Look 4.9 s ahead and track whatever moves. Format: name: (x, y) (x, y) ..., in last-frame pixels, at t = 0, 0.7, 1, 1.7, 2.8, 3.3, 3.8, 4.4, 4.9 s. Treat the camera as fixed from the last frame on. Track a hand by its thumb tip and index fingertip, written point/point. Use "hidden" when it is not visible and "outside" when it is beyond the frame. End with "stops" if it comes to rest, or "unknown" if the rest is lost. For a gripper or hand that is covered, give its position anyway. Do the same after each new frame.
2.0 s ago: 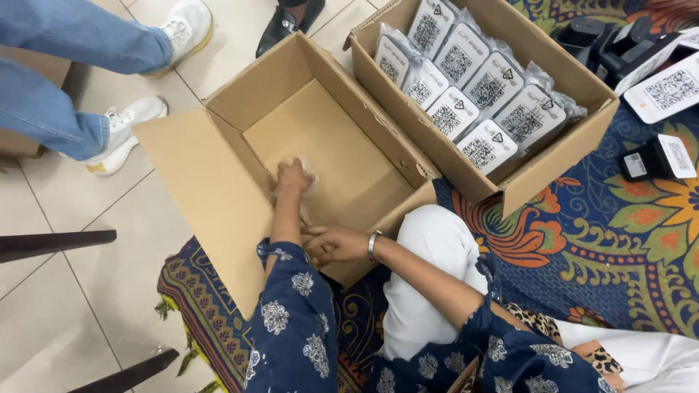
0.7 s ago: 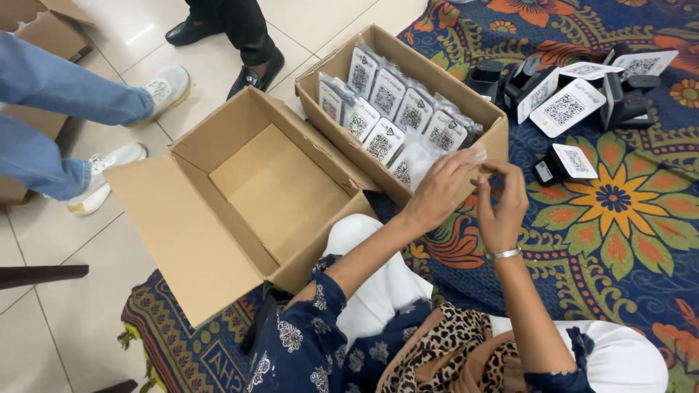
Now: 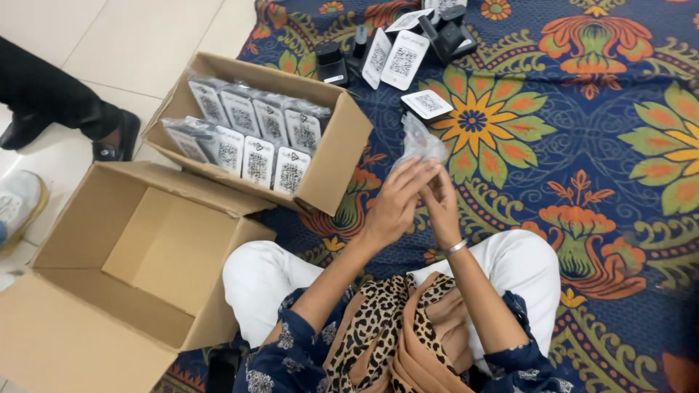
clear plastic bag: (422, 145) (423, 185) (391, 174) (411, 140) (403, 170) (389, 149) (404, 149) (399, 148) (402, 161)
black stand with white QR code face: (425, 106) (425, 106) (425, 106) (425, 106) (425, 106) (425, 106) (425, 106) (425, 135) (497, 168)
left hand: (413, 193)/(435, 166) (403, 160)/(406, 151) (416, 171)/(429, 152) (451, 203)/(463, 185) (350, 121)/(342, 127) (432, 169)/(405, 139) (387, 162)/(394, 154) (381, 156)/(383, 136) (380, 165)/(391, 135)
right hand: (421, 185)/(426, 163) (449, 172)/(438, 169) (431, 183)/(431, 175) (417, 182)/(414, 161) (437, 192)/(442, 139) (417, 188)/(444, 144) (452, 114)/(446, 123) (427, 159)/(438, 149) (521, 194)/(504, 194)

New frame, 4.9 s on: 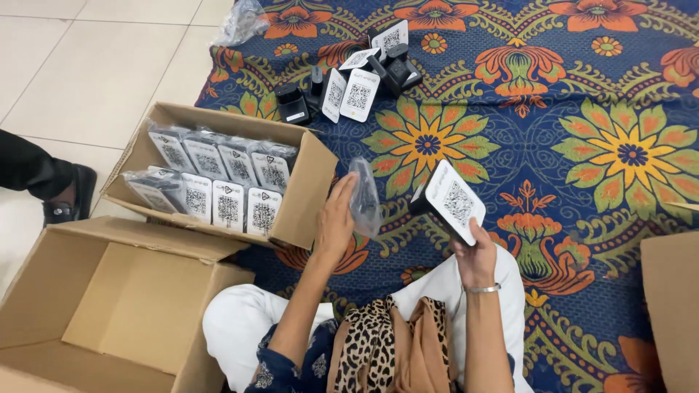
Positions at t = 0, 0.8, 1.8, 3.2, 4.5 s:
clear plastic bag: (365, 199) (367, 235) (379, 213) (357, 235) (366, 221)
black stand with white QR code face: (451, 203) (399, 226) (391, 225) (358, 242) (361, 247)
left hand: (344, 204)/(353, 175) (354, 213)/(363, 186) (412, 241)/(428, 204) (378, 237)/(368, 210) (326, 184)/(325, 177)
right hand: (476, 219)/(462, 220) (430, 220)/(424, 212) (425, 229)/(426, 215) (377, 235)/(377, 228) (412, 192)/(419, 182)

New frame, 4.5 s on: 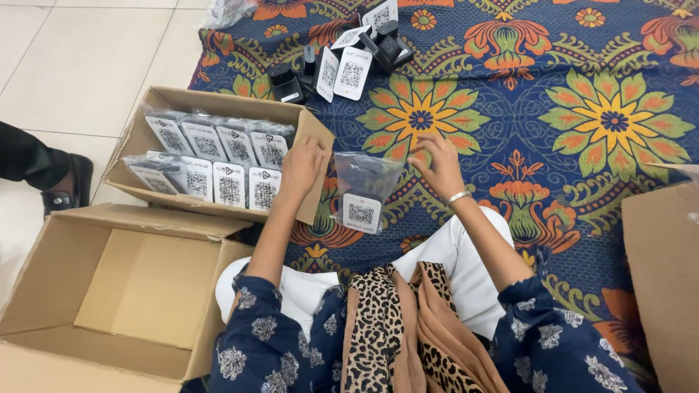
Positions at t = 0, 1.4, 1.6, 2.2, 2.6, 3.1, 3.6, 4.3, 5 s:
clear plastic bag: (365, 191) (369, 201) (372, 207) (372, 200) (347, 140) (212, 136) (195, 151) (195, 166) (195, 166)
black stand with white QR code face: (362, 211) (368, 210) (373, 209) (372, 199) (346, 143) (214, 137) (196, 153) (195, 168) (195, 168)
left hand: (324, 156)/(323, 149) (359, 179)/(357, 173) (371, 178)/(367, 163) (366, 179)/(357, 179) (312, 152)/(326, 148) (198, 156)/(174, 157) (202, 160)/(189, 155) (241, 146)/(234, 139) (250, 190)/(236, 178)
right hand: (409, 161)/(416, 151) (367, 176)/(367, 165) (375, 184)/(371, 177) (400, 185)/(398, 185) (351, 165)/(367, 137) (230, 154)/(237, 109) (216, 164)/(202, 139) (268, 195)/(255, 184) (273, 190)/(281, 176)

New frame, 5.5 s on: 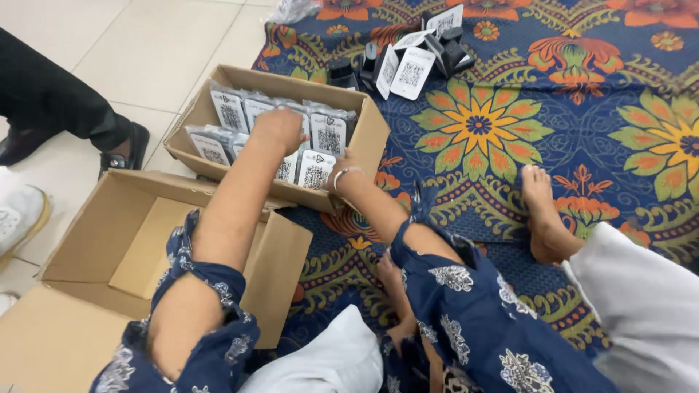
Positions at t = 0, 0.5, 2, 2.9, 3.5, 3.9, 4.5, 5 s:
clear plastic bag: (293, 10) (293, 10) (293, 10) (312, 6) (399, 37) (426, 42) (437, 70) (397, 65)
left hand: (306, 140)/(293, 132) (312, 62)/(308, 55) (328, 140)/(329, 104) (329, 137)/(329, 98) (363, 51)/(381, 65) (399, 9)/(404, 13) (409, 36)/(406, 42) (354, 71)/(365, 73)
right hand: (323, 186)/(330, 179) (319, 16)/(322, 6) (320, 68)/(312, 60) (328, 31)/(326, 10) (417, 48)/(400, 13) outside/(438, 9) (472, 16)/(470, 18) (481, 35)/(460, 73)

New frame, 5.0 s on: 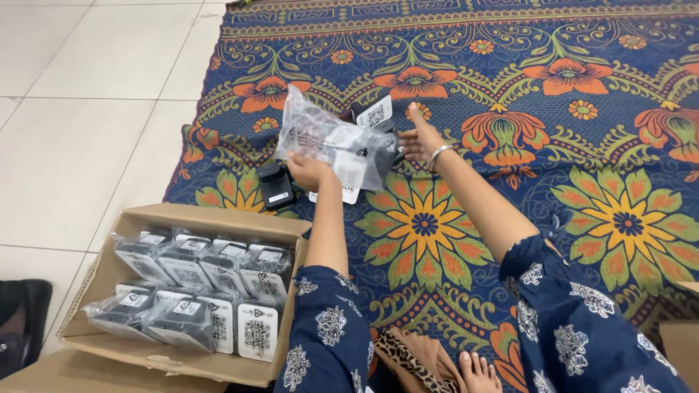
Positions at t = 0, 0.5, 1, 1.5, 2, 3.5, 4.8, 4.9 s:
clear plastic bag: (333, 142) (337, 134) (371, 102) (361, 115) (352, 140) (388, 186) (261, 238) (255, 253)
black stand with white QR code face: hidden hidden hidden hidden (378, 142) (411, 148) (253, 243) (249, 259)
left hand: (288, 153)/(301, 149) (292, 149)/(303, 150) (394, 113)/(372, 86) (335, 129)/(338, 122) (351, 154)/(348, 135) (367, 142)/(370, 129) (322, 237)/(318, 202) (316, 246)/(312, 210)
right hand: (415, 104)/(401, 137) (391, 118)/(374, 114) (387, 101)/(379, 88) (402, 90)/(385, 105) (367, 151)/(366, 139) (451, 132)/(439, 137) (283, 235)/(276, 235) (274, 248)/(270, 243)

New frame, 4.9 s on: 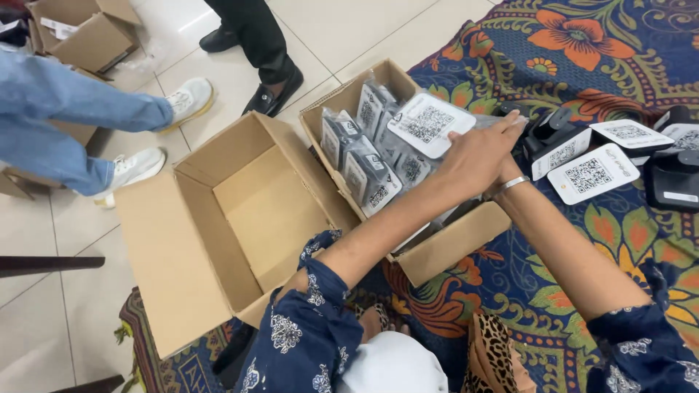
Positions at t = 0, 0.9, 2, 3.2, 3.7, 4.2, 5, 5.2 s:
clear plastic bag: (439, 124) (475, 169) (612, 154) (653, 141) (674, 145) (555, 65) (413, 164) (396, 187)
black stand with white QR code face: (431, 124) (454, 170) (588, 179) (637, 153) (657, 155) (555, 59) (413, 164) (396, 187)
left hand: (493, 150)/(517, 118) (502, 133)/(494, 103) (577, 112)/(581, 102) outside (678, 158)/outside (532, 42)/(527, 53) (385, 170)/(377, 161) (396, 181)/(382, 172)
right hand: (453, 133)/(451, 129) (512, 148)/(508, 165) (688, 166)/(687, 166) outside outside (682, 71)/(653, 88) (435, 169)/(435, 140) (410, 192)/(414, 163)

